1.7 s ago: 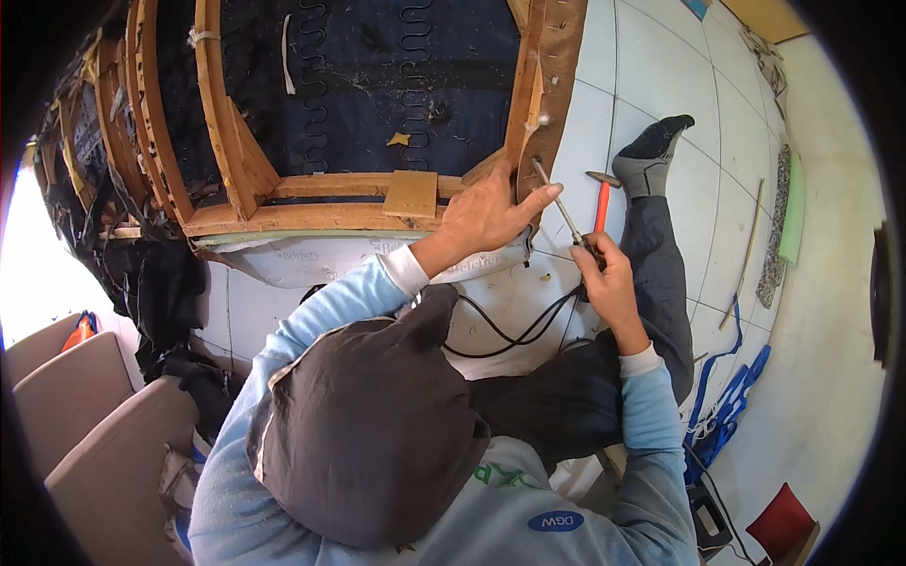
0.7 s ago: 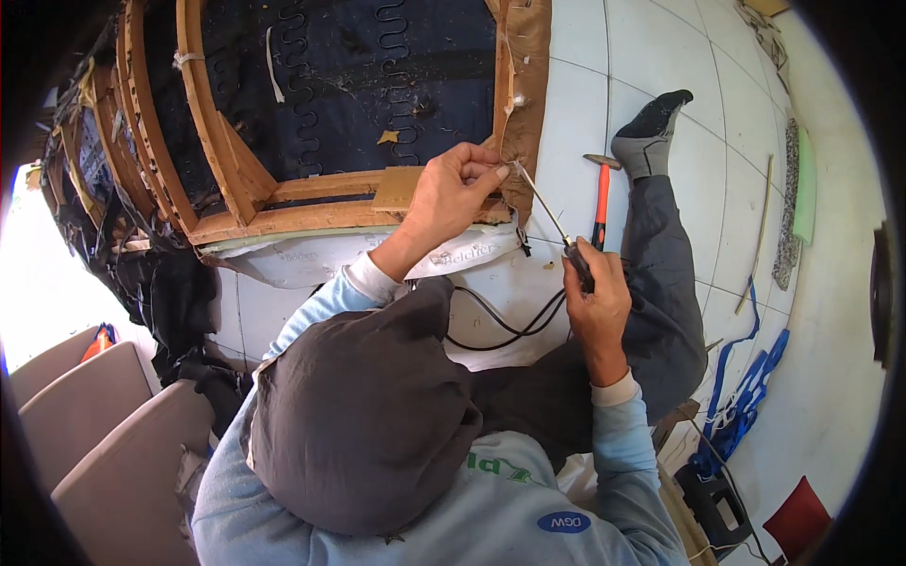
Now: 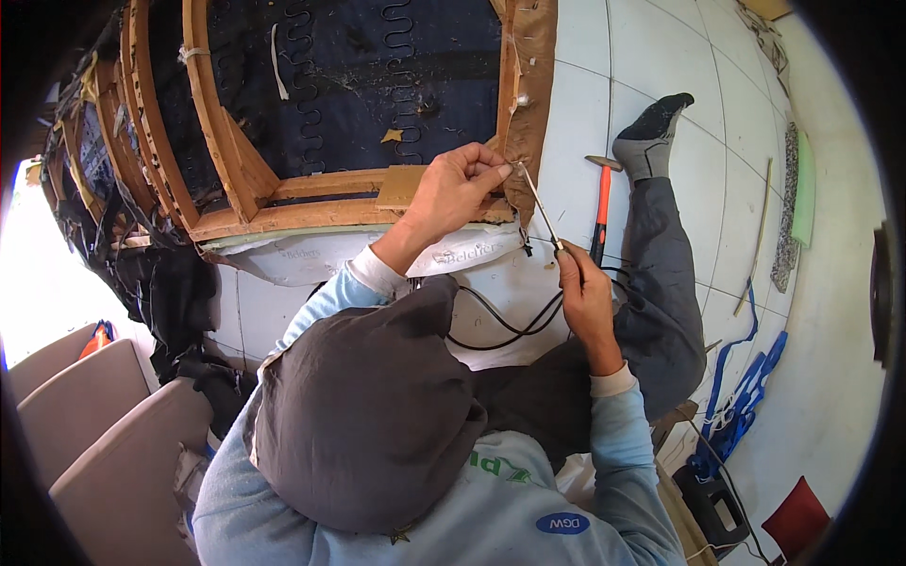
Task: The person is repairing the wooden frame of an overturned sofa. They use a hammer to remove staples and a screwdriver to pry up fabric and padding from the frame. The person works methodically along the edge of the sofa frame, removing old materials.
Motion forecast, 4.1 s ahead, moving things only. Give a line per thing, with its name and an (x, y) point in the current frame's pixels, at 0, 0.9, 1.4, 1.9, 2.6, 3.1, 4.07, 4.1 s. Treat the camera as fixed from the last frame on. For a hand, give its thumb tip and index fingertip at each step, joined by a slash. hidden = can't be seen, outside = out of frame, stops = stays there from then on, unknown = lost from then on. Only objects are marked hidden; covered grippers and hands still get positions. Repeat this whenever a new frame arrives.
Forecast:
black-handled screwdriver: (553, 238) (538, 239) (567, 223) (488, 196) (529, 268) (605, 246) (531, 258) (531, 258)
brown upholstery fabric with white backing: (531, 120) (531, 120) (531, 120) (531, 120) (530, 121) (556, 113) (548, 109) (548, 109)
left hand: (505, 170)/(503, 172) (508, 169)/(504, 173) (508, 170)/(503, 175) (483, 150)/(493, 156) (521, 177)/(488, 188) (582, 222)/(562, 209) (515, 215)/(499, 151) (516, 216)/(498, 151)
right hand: (565, 254)/(561, 242) (539, 256)/(531, 265) (561, 236)/(575, 236) (499, 216)/(464, 241) (528, 287)/(515, 288) (593, 266)/(574, 255) (577, 232)/(597, 222) (579, 231)/(600, 223)

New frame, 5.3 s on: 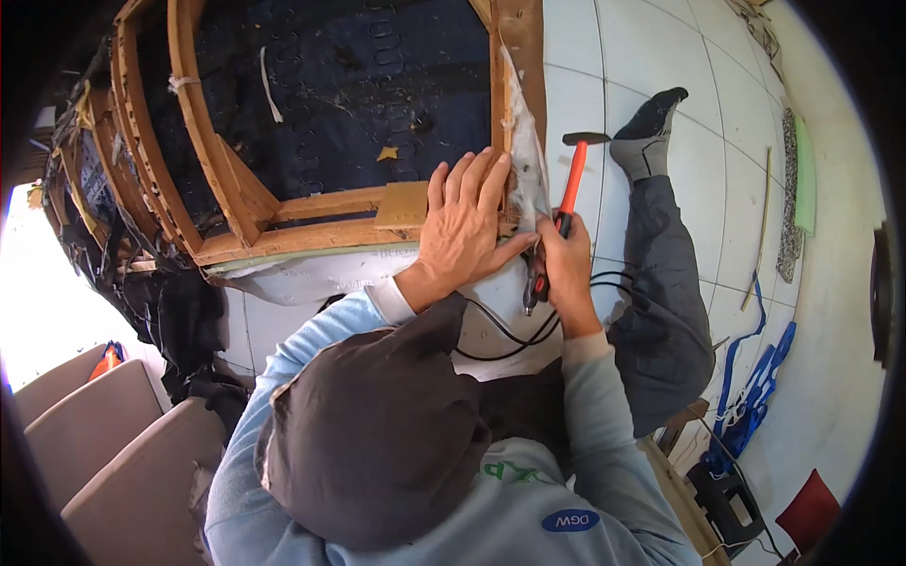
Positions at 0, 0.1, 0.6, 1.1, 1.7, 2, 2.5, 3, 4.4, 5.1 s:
orange-handled hammer: (566, 207) (576, 217) (553, 154) (566, 259) (573, 295) (586, 284) (587, 242) (583, 209) (509, 177) (662, 196)
left hand: (531, 233)/(504, 150) (533, 247)/(505, 160) (527, 244)/(516, 167) (508, 233)/(525, 163) (445, 152)/(412, 97) (438, 154)/(408, 108) (516, 211)/(506, 166) (423, 165)/(408, 138) (416, 158)/(410, 153) (524, 189)/(493, 123)
right hand: (537, 210)/(546, 213) (544, 225)/(557, 222) (542, 169)/(553, 159) (551, 280)/(556, 275) (537, 268)/(542, 261) (547, 256)/(552, 259) (566, 272)/(560, 266) (577, 273)/(583, 228) (566, 213)/(510, 185) (646, 241)/(650, 212)

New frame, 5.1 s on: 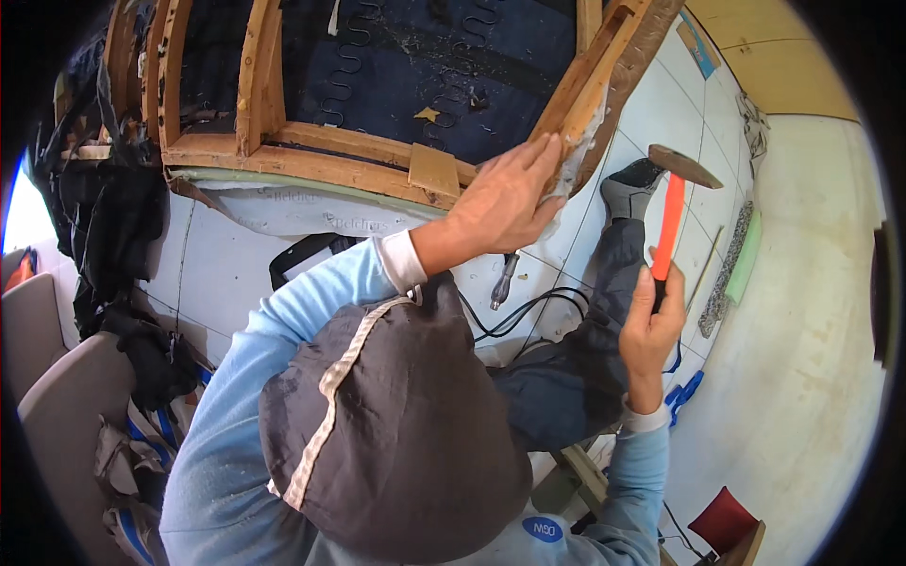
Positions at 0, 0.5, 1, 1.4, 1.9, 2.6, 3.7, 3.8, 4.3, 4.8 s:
orange-handled hammer: (665, 243) (608, 250) (623, 170) (628, 153) (619, 226) (557, 219) (581, 230) (582, 233) (565, 253) (578, 253)
brown upholstery fabric with white backing: (609, 120) (609, 120) (616, 145) (604, 138) (661, 152) stops
left hand: (555, 199)/(552, 135) (549, 233)/(567, 170) (507, 247)/(543, 193) (522, 238)/(551, 179) (528, 228)/(561, 171) (507, 251)/(545, 207) (575, 159)/(583, 113) (584, 141)/(593, 117) (615, 88)/(614, 70) (542, 112)/(551, 81)
right hand: (646, 273)/(653, 252) (595, 275)/(601, 264) (574, 173)/(589, 178) (589, 144)/(600, 143) (593, 226)/(595, 217) (550, 245)/(554, 237) (561, 246)/(555, 243) (564, 245)/(558, 243) (559, 247)/(556, 252) (580, 119)/(605, 121)

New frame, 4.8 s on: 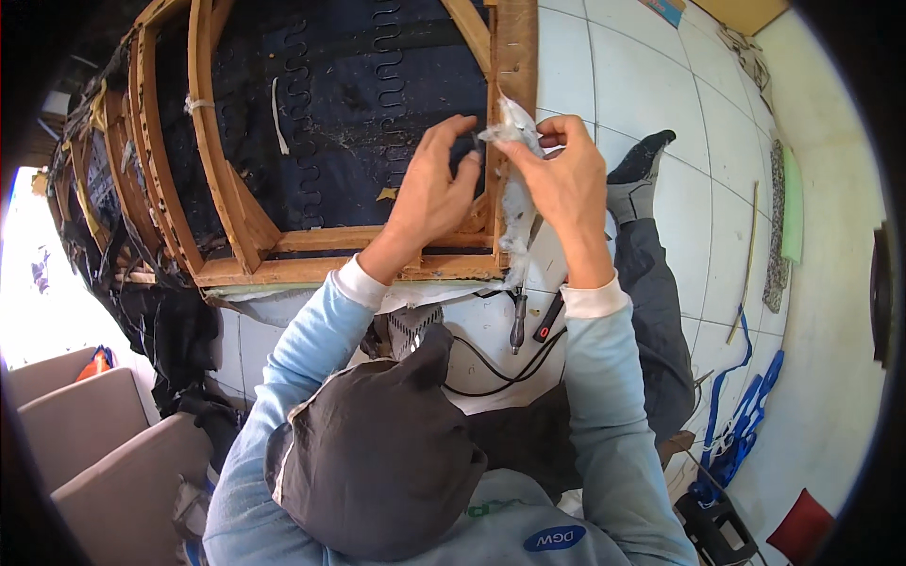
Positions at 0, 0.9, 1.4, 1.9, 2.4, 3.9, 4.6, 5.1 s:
black-handled screwdriver: (520, 306) (520, 306) (520, 306) (520, 306) (520, 306) (520, 306) (538, 288) (557, 259)
left hand: (470, 154)/(468, 119) (507, 133)/(507, 118) (547, 83)/(551, 72) (500, 86)/(512, 70) (481, 135)/(482, 116) (548, 248)/(553, 219) (500, 199)/(511, 166) (510, 194)/(500, 151)
right hand: (507, 144)/(541, 132) (596, 147)/(610, 128) (511, 141)/(554, 113) (521, 139)/(523, 132) (592, 147)/(599, 130) (587, 199)/(591, 184) (528, 317)/(546, 302) (571, 276)/(572, 273)

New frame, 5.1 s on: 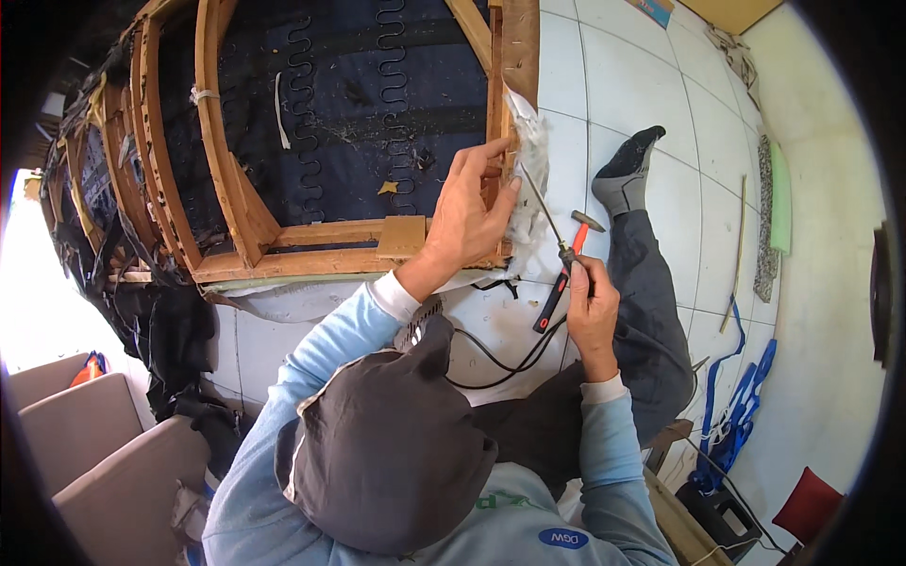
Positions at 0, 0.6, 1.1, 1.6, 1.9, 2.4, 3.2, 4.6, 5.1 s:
black-handled screwdriver: (562, 246) (551, 235) (557, 218) (547, 241) (545, 241) (548, 241) (577, 221) (556, 218) (552, 163)
left hand: (515, 185)/(505, 145) (514, 186)/(513, 150) (513, 189)/(511, 150) (534, 180)/(511, 154) (534, 180)/(507, 149) (535, 176)/(491, 138) (518, 152)/(495, 135) (527, 142)/(495, 132) (521, 163)/(479, 123)
right hand: (573, 265)/(573, 263) (571, 242)/(543, 258) (575, 237)/(548, 252) (563, 258)/(539, 272) (560, 254)/(536, 269) (550, 261)/(543, 266) (563, 239)/(571, 230) (558, 233)/(549, 231) (540, 169)/(549, 166)

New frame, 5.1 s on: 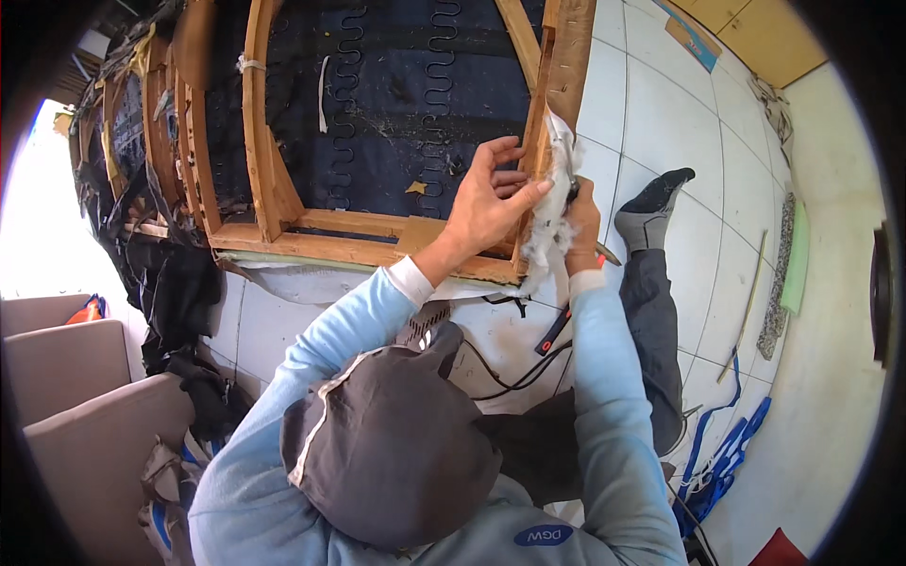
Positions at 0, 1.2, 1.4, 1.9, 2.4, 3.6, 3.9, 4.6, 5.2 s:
black-handled screwdriver: (572, 190) (497, 315) stops
orange-handled hammer: (573, 301) (555, 240) (573, 267) (568, 208) (463, 216) (397, 213) (491, 184) (621, 204) (624, 180)
brown upholstery fabric with white backing: (566, 153) (566, 153) (566, 153) (566, 153) (566, 153) (566, 153) (566, 153) (547, 169) (540, 151)
left hand: (542, 186)/(507, 140) (548, 228)/(511, 174) (549, 227)/(511, 175) (553, 225)/(530, 170) (566, 226)/(542, 225) (559, 224)/(531, 233) (556, 224)/(526, 231) (512, 206)/(502, 179) (537, 190)/(518, 154)
right hand: (559, 193)/(569, 191) (565, 267)/(570, 258) (570, 269)/(577, 262) (605, 247)/(609, 220) (620, 221)/(563, 209) (578, 234)/(509, 199) (611, 239)/(577, 190) (549, 210)/(542, 213) (565, 170)/(563, 169)

